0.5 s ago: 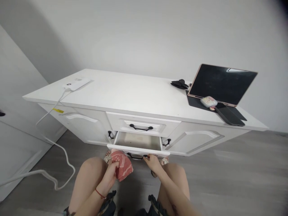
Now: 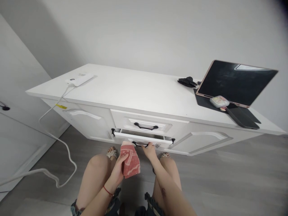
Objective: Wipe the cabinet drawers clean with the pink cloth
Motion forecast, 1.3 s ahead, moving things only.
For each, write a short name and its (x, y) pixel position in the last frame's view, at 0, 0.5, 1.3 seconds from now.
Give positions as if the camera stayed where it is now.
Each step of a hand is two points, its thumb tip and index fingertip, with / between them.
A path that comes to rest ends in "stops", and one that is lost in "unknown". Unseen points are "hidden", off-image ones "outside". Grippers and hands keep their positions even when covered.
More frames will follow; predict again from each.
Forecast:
pink patterned cloth: (130, 160) (131, 159) (126, 171)
left hand: (128, 155)/(128, 153) (130, 157)/(129, 154) (128, 164)/(128, 160)

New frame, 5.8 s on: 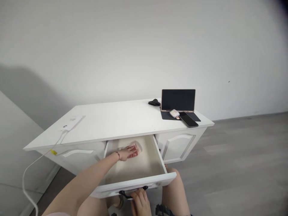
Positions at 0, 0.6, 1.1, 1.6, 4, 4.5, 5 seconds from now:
pink patterned cloth: (134, 150) (131, 168) (127, 143) (125, 145) hidden hidden (140, 165)
white drawer with black handle: (134, 187) (133, 187) (133, 187) (133, 187) (131, 159) stops
left hand: (126, 161)/(136, 151) (122, 176)/(134, 174) (120, 147)/(130, 143) (120, 151)/(127, 147) unknown

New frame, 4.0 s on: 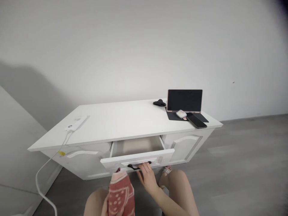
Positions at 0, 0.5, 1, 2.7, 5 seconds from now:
pink patterned cloth: hidden hidden (149, 167) hidden (152, 162)
right hand: (139, 171)/(137, 169) (142, 160)/(140, 156) (142, 174)/(139, 164) (138, 173)/(135, 164) (138, 176)/(135, 167)

